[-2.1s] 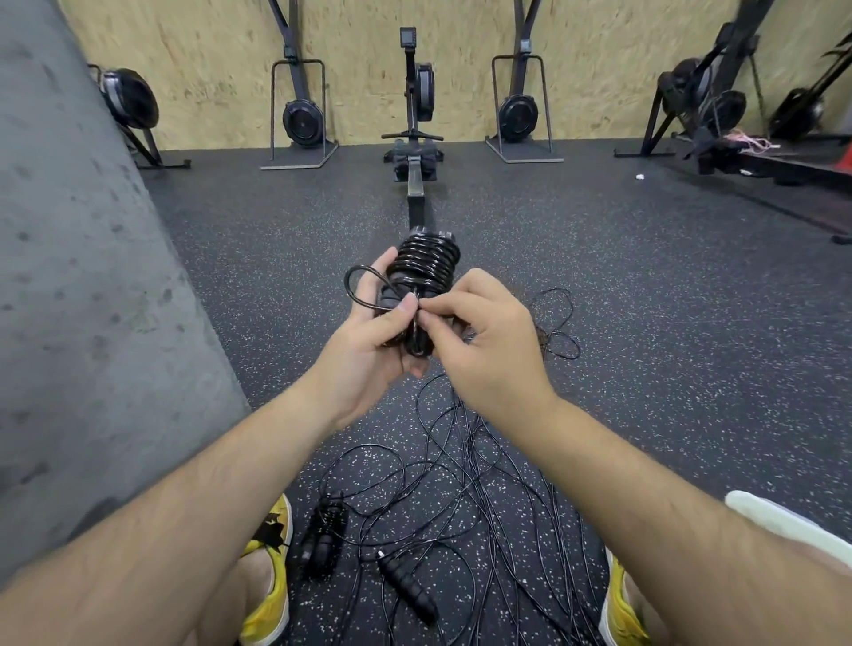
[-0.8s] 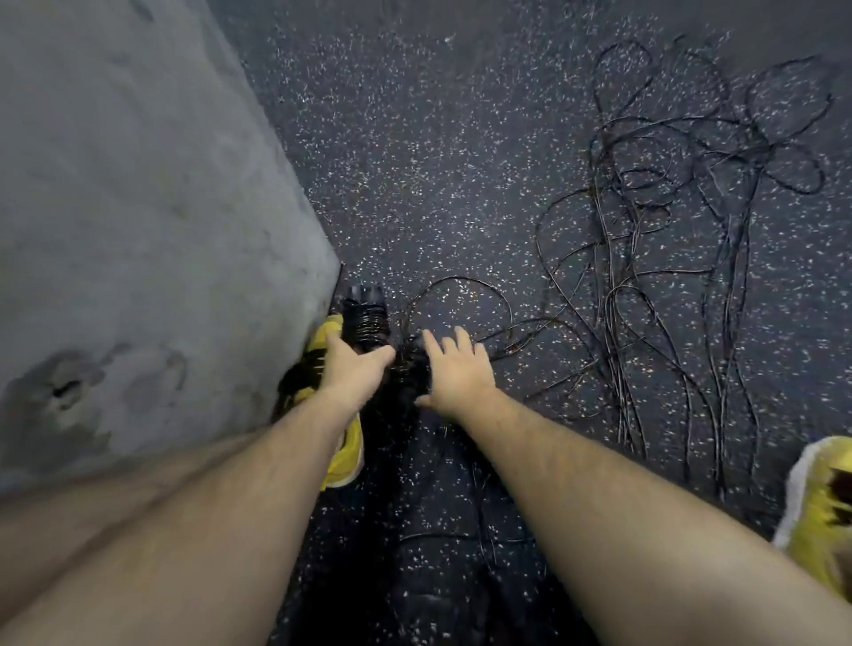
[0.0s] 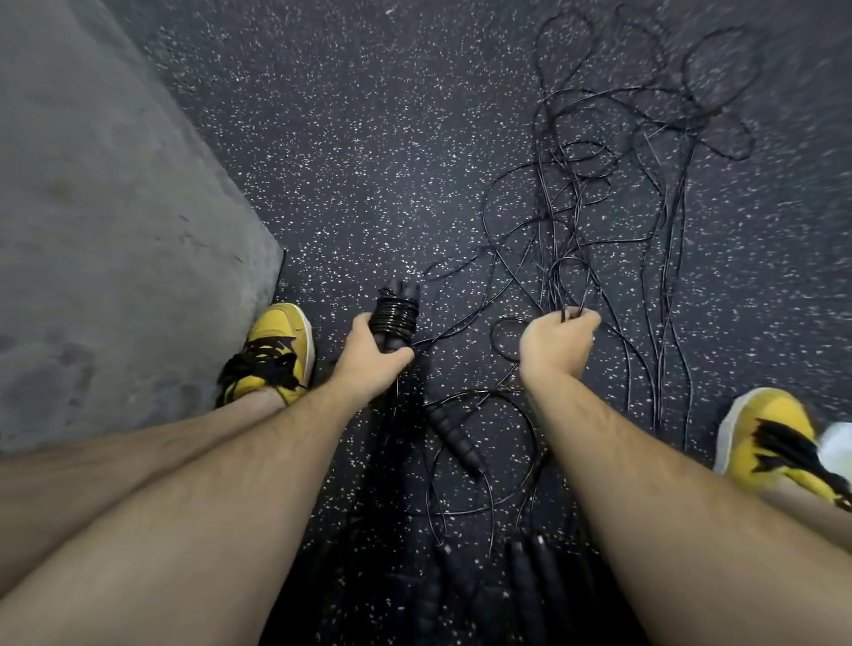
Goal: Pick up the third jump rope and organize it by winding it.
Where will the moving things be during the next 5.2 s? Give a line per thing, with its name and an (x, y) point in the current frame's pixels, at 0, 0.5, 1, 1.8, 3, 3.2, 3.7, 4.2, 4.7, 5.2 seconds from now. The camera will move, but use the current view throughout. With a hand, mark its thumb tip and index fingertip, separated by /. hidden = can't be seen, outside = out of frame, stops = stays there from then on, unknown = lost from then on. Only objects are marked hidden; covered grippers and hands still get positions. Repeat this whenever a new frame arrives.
black jump rope with foam handles: (395, 317) (367, 333) (396, 352) (392, 375) stops
black jump rope with foam handles: (455, 440) (453, 437) (451, 435) (456, 446) (586, 523) (618, 520) outside hidden (786, 338) (819, 184)
left hand: (408, 351)/(377, 317) (368, 366)/(337, 333) (399, 408)/(384, 394) (470, 504)/(465, 506) (653, 636)/(683, 598) (650, 537)/(649, 547) unknown
right hand: (568, 319)/(573, 314) (526, 323)/(546, 320) (479, 328)/(495, 370) (468, 438)/(468, 446) (661, 470)/(637, 486) (675, 497)/(638, 494) outside unknown

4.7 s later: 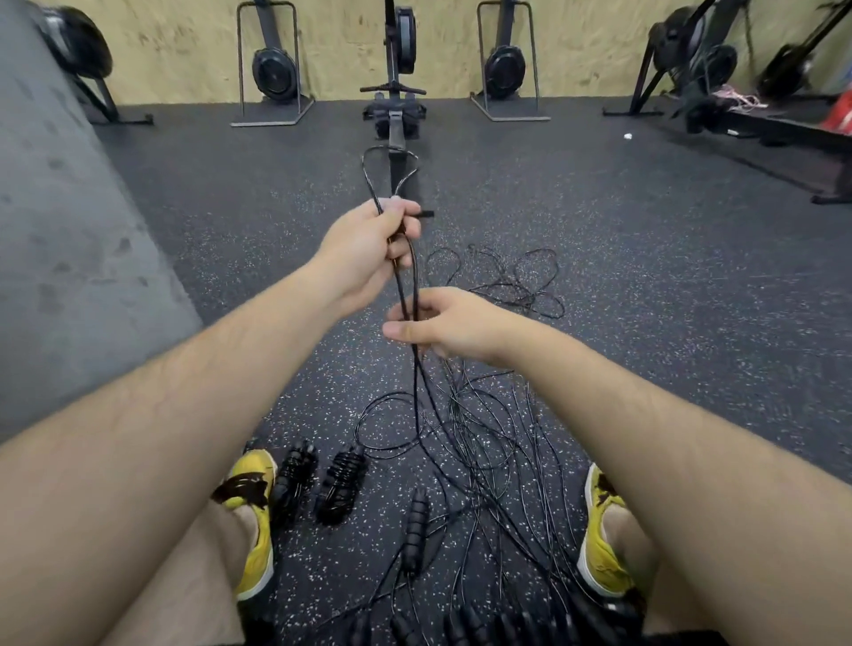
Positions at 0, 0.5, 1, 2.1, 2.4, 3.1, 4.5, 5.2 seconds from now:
black jump rope with foam handles: (415, 360) (429, 330) (452, 334) (436, 334) (424, 323) (415, 310) (421, 338) (446, 360)
left hand: (399, 207)/(416, 212) (432, 268)/(445, 281) (456, 275)/(466, 269) (450, 280)/(459, 292) (444, 266)/(450, 295) (407, 161)/(422, 193) (426, 198)/(449, 219) (437, 237)/(448, 237)
right hand: (388, 327)/(393, 326) (446, 226)/(441, 226) (443, 249)/(435, 260) (447, 224)/(451, 241) (469, 211)/(462, 220) (470, 287)/(450, 277) (410, 291)/(408, 302) (427, 315)/(438, 322)

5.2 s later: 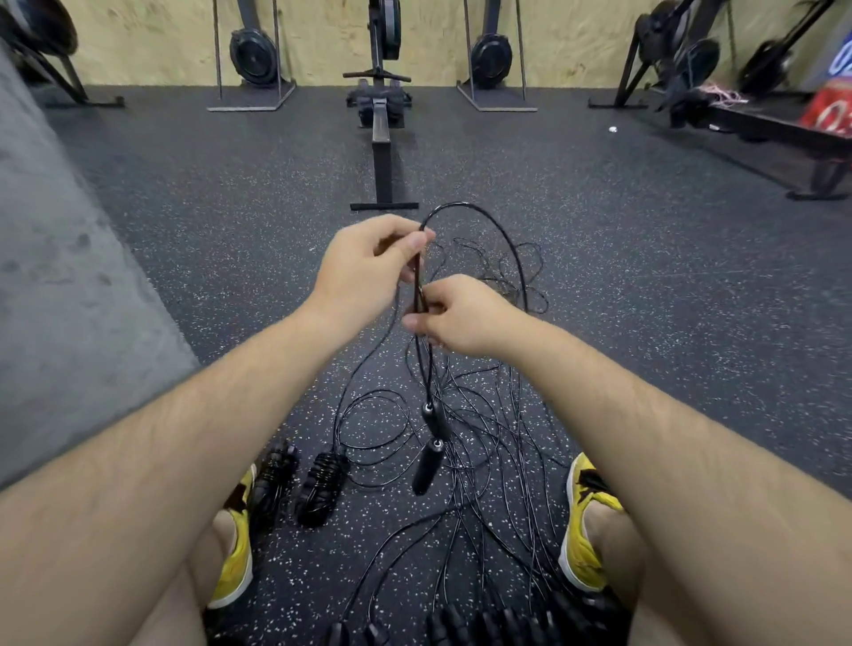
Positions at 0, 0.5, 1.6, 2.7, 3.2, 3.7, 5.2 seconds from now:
black jump rope with foam handles: (426, 366) (419, 371) (415, 355) (420, 368) (411, 329) (424, 307) (385, 284)
left hand: (416, 238)/(428, 239) (426, 335)/(431, 350) (422, 293)/(429, 297) (423, 273)/(439, 299) (397, 272)/(405, 284) (397, 326)/(403, 254) (372, 334)/(348, 255)
right hand: (406, 319)/(417, 326) (421, 251)/(422, 270) (408, 276)/(426, 291) (424, 282)/(435, 295) (388, 386)/(433, 293) (456, 337)/(449, 294) (403, 289)/(424, 305)

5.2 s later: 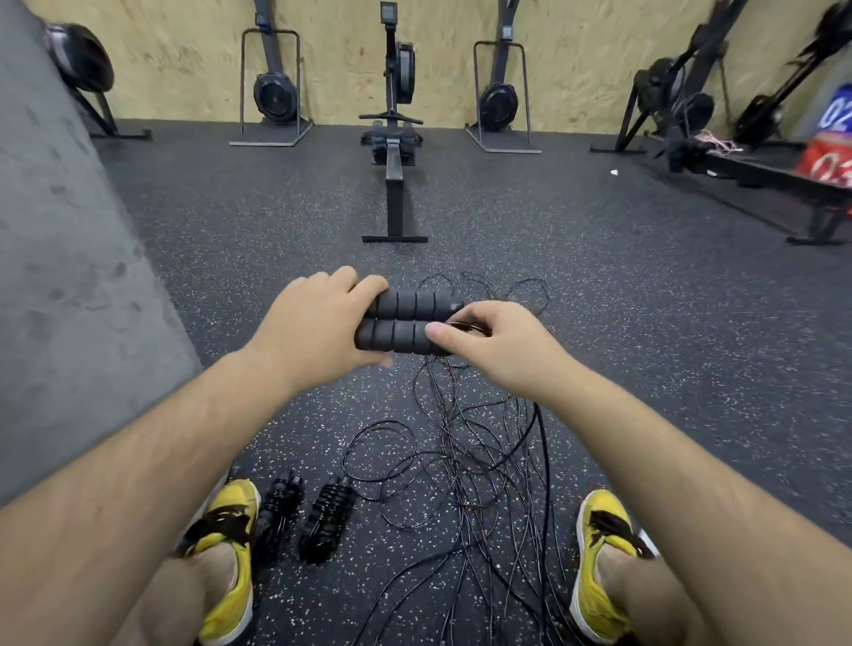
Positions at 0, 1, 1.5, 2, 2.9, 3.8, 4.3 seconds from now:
black jump rope with foam handles: (410, 321) (439, 331) (414, 336) (443, 312) (448, 322) (449, 320) (462, 384)
left hand: (396, 368)/(375, 292) (430, 367)/(418, 323) (394, 354)/(390, 309) (440, 348)/(423, 294) (413, 350)/(421, 308) (402, 338)/(408, 318) (415, 389)/(427, 361)
right hand: (429, 327)/(447, 342) (473, 330)/(462, 337) (450, 344)/(461, 352) (453, 371)/(448, 375) (434, 387)/(434, 387) (425, 378)/(433, 393) (457, 322)/(466, 325)

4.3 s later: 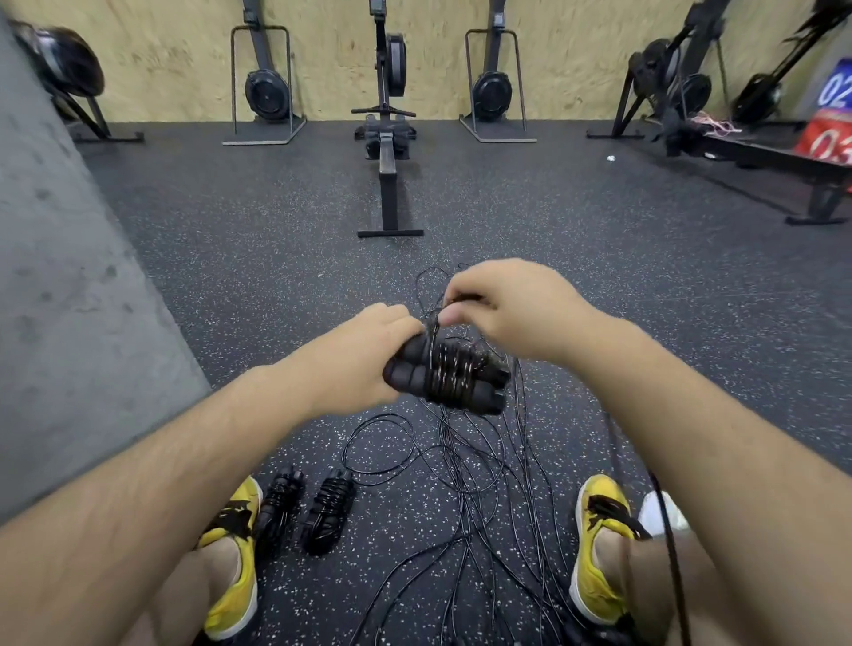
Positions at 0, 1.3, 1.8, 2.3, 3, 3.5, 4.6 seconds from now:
black jump rope with foam handles: (447, 373) (427, 309) (425, 376) (430, 257) (393, 250) (407, 254) (399, 245)
left hand: (402, 380)/(412, 351) (370, 328)/(386, 288) (376, 381)/(404, 348) (446, 321)/(409, 266) (379, 245)/(368, 200) (389, 270)/(414, 210) (392, 277)/(408, 206)

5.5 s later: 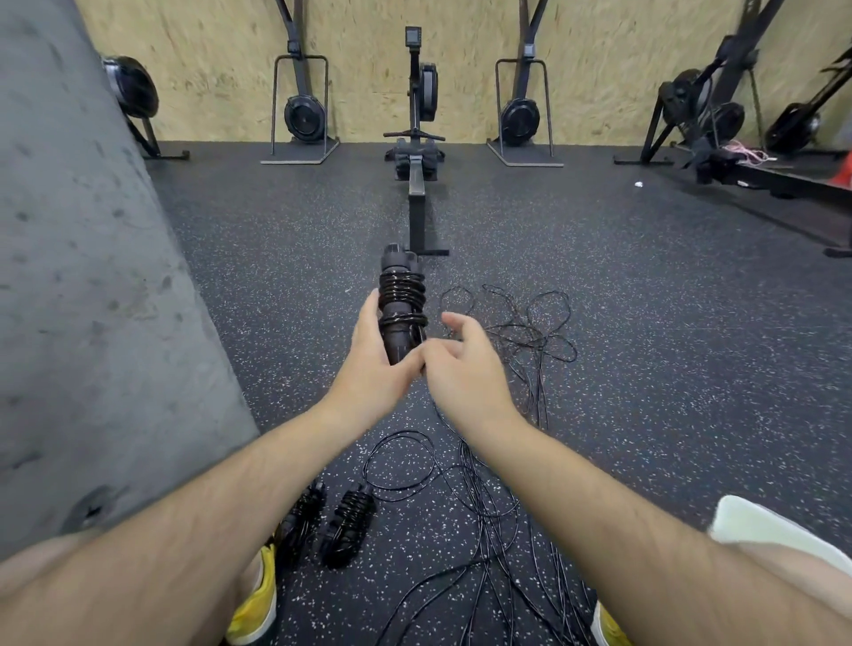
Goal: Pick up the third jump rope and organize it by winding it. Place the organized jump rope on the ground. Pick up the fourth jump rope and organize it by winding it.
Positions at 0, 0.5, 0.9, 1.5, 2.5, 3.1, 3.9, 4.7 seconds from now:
black jump rope with foam handles: (402, 304) (365, 377) (379, 486) (378, 500) (384, 521) stops
black jump rope with foam handles: hidden hidden hidden hidden (494, 423) (507, 431) (495, 433) (483, 445)
left hand: (437, 347)/(388, 288) (355, 404)/(364, 368) (381, 519)/(376, 501) (373, 539)/(372, 529) (493, 424)/(502, 425) (507, 404)/(520, 383) (490, 318)/(499, 331) (435, 281)/(448, 283)
right hand: (425, 342)/(439, 311) (364, 384)/(382, 375) (382, 509)/(393, 514) (414, 509)/(412, 502) (480, 363)/(490, 347) (518, 358)/(522, 325) (491, 361)/(496, 325) (526, 365)/(523, 372)

